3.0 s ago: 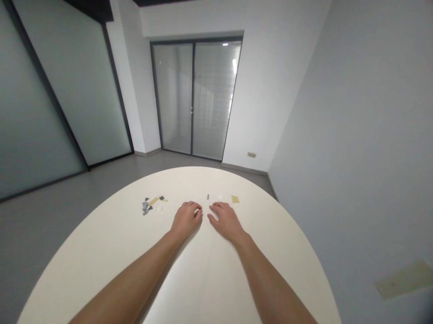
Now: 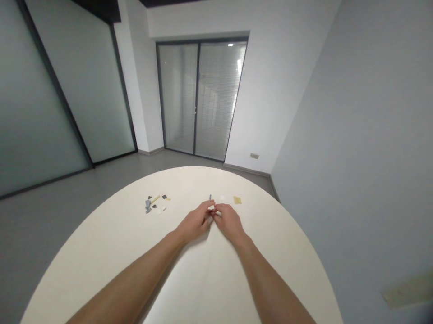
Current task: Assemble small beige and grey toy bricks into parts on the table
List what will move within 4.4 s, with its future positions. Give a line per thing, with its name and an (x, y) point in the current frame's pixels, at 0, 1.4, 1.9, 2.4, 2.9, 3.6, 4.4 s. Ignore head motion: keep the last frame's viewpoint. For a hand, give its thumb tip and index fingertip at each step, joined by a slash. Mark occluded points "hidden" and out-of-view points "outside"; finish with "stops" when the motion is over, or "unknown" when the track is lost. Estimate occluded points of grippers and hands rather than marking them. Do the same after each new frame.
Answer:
left hand: (206, 219)/(216, 203) (201, 208)/(204, 206) (202, 208)/(204, 206) (205, 207)/(205, 207) stops
right hand: (214, 213)/(211, 213) (215, 209)/(213, 207) (215, 208)/(213, 207) (213, 208)/(213, 207) (213, 207)/(214, 205) stops

